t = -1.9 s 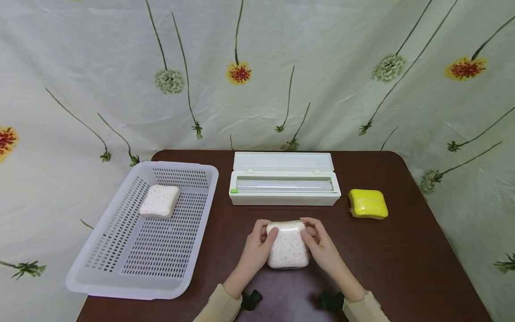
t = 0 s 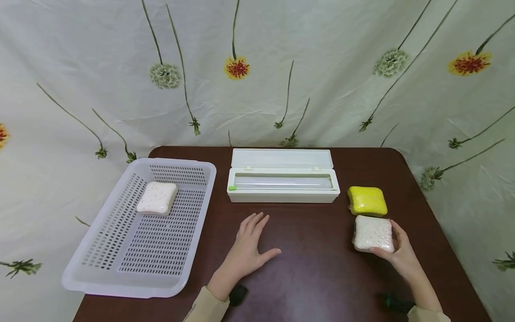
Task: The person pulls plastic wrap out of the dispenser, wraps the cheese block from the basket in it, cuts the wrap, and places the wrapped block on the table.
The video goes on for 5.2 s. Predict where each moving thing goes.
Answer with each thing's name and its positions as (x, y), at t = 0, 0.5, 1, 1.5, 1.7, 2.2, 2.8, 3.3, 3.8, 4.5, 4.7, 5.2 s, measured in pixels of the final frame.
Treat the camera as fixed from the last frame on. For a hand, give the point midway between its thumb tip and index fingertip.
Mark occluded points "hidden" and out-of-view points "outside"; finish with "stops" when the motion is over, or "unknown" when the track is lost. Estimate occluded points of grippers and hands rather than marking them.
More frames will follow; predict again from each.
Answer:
clear plastic wrap sheet: (283, 184) (283, 184) (283, 184) (283, 184) (283, 184) (283, 184) (283, 184) (283, 184) (282, 184) (283, 181) (283, 179) (286, 173)
left hand: (263, 233) (262, 234) (260, 235) (259, 233) (259, 231) (252, 209) (237, 186) (234, 187) (231, 183) (232, 172) (233, 168) (231, 162)
right hand: (371, 233) (375, 234) (377, 235) (328, 233) (302, 234) (298, 212) (306, 191) (308, 184) (310, 179) (312, 174) (313, 172) (323, 162)

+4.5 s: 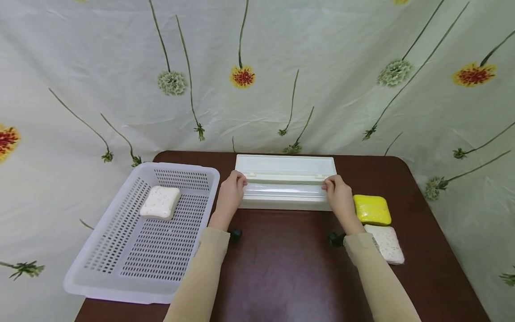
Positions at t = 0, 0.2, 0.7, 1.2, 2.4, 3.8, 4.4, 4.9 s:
clear plastic wrap sheet: (286, 188) (286, 185) (289, 180) (293, 165) (297, 161) (294, 238) (291, 250) (290, 245)
left hand: (235, 178) (237, 173) (234, 167) (231, 150) (223, 138) (231, 250) (234, 275) (233, 289)
right hand: (315, 181) (316, 179) (326, 169) (342, 149) (369, 141) (349, 252) (329, 283) (322, 290)

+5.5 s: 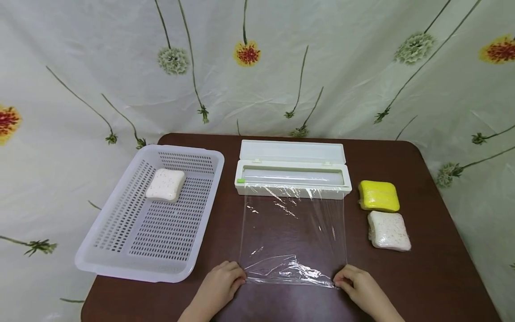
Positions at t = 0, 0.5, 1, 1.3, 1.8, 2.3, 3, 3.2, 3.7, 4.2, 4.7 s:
white speckled cheese block: (166, 185) (166, 185) (166, 185) (168, 184) (169, 183) (170, 183) (171, 178) (169, 173) (181, 166) (228, 188) (267, 210)
left hand: (235, 279) (220, 258) (156, 195) (152, 183) (156, 181) (160, 187) (158, 181) (156, 177) (168, 170) (212, 191) (251, 213)

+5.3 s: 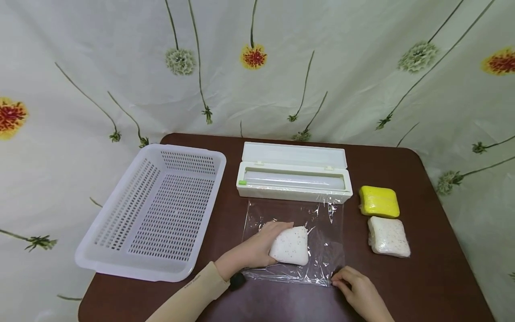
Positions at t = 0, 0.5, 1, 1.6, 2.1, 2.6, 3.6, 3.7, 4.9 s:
left hand: (275, 240) (278, 242) (273, 242) (250, 258) (240, 273) (237, 272) (238, 269) (238, 267) (240, 233)
right hand: (321, 283) (321, 284) (322, 283) (321, 282) (321, 283) (322, 283) (330, 273) (331, 270) (326, 240)

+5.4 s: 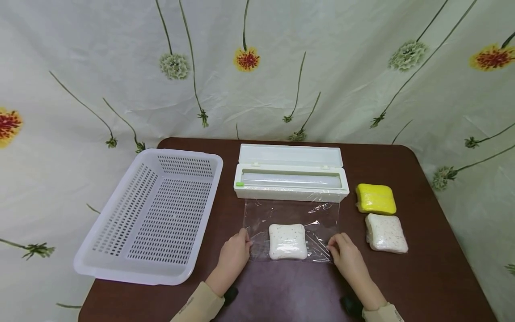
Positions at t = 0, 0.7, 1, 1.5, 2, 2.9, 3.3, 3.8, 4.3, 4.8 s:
white speckled cheese block: (288, 241) (288, 241) (288, 241) (288, 241) (288, 241) (288, 241) (288, 235) (288, 223) (289, 211) (288, 205)
clear plastic wrap sheet: (291, 229) (291, 229) (291, 229) (291, 229) (291, 229) (291, 229) (291, 225) (291, 217) (291, 210) (291, 205)
left hand: (239, 242) (236, 244) (236, 247) (245, 250) (247, 255) (242, 248) (237, 242) (238, 223) (239, 204) (241, 195)
right hand: (319, 246) (321, 250) (322, 253) (315, 257) (311, 262) (318, 259) (323, 250) (324, 229) (324, 213) (322, 201)

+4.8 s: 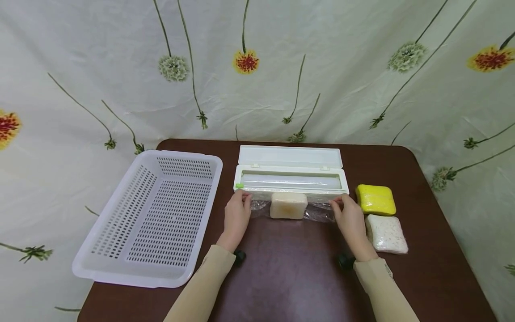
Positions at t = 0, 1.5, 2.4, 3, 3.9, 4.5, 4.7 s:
left hand: (240, 196) (234, 189) (234, 184) (234, 179) (242, 182) stops
right hand: (322, 202) (327, 191) (328, 189) (328, 186) (275, 175) (233, 186) (232, 187)

